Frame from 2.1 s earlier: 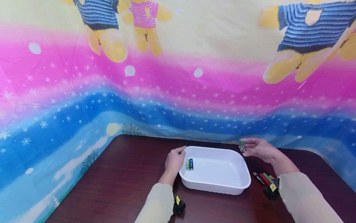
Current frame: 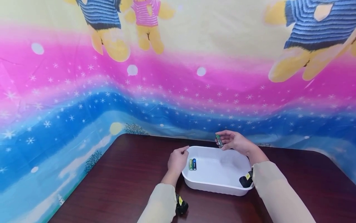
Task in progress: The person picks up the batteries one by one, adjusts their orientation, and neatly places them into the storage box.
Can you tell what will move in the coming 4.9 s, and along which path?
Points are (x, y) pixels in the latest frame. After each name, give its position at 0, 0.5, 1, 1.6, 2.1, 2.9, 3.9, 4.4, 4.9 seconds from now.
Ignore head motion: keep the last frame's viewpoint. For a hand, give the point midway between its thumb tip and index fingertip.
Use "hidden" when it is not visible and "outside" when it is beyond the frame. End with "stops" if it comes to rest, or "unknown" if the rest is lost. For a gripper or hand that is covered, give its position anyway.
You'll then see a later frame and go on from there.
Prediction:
black and green battery: (219, 141) (215, 149) (210, 152) (206, 154) (202, 160) (199, 162) stops
right hand: (221, 142) (217, 150) (212, 154) (208, 157) (204, 162) (199, 165) (199, 165) (199, 166) (203, 157)

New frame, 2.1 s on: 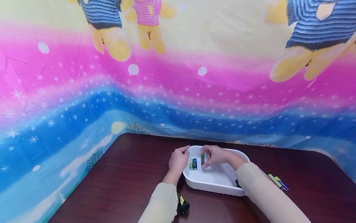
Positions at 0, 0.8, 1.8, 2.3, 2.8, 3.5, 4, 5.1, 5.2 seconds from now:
right hand: (204, 161) (200, 164) (200, 165) (200, 165) (204, 157) (245, 145) (288, 177) (284, 185) (284, 185)

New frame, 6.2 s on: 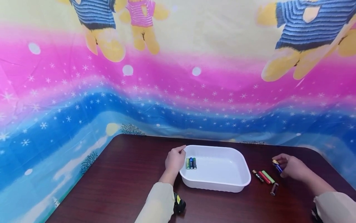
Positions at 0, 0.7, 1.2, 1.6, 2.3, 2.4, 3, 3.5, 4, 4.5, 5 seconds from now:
blue and yellow battery: (278, 166) (269, 156) (258, 147) (239, 142) (225, 137) (223, 138) (217, 142) (210, 150) (208, 154) (204, 161) (201, 162)
right hand: (280, 169) (269, 159) (257, 149) (240, 143) (226, 138) (224, 138) (218, 144) (212, 151) (210, 156) (206, 163) (203, 165)

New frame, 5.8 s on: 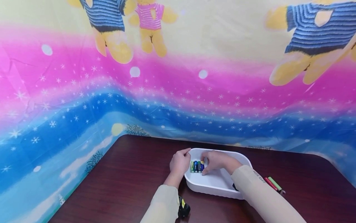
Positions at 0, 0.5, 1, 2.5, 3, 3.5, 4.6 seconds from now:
pink battery: (282, 193) (282, 193) hidden hidden hidden (289, 178) (268, 154)
right hand: (203, 169) (203, 168) (218, 148) unknown

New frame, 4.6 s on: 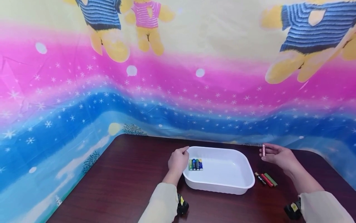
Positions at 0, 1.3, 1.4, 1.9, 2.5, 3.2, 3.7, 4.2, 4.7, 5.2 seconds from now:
pink battery: (264, 151) (238, 141) (237, 140) (230, 139) (221, 141) (213, 145) (209, 161) (207, 163) stops
right hand: (265, 151) (239, 141) (238, 141) (231, 139) (222, 141) (215, 147) (211, 164) (208, 166) stops

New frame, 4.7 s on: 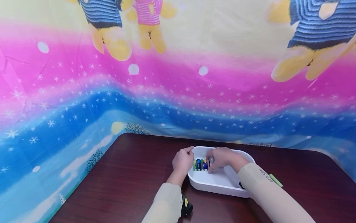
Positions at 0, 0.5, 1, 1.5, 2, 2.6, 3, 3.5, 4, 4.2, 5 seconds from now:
light green battery: (276, 180) (276, 180) (276, 180) (276, 180) (276, 180) (279, 179) (278, 171) (273, 163) (265, 157) (261, 153) (243, 144)
right hand: (209, 167) (209, 165) (235, 148) (280, 175) (280, 184) (281, 180) (279, 172) (275, 163) (266, 156) (261, 153) (244, 144)

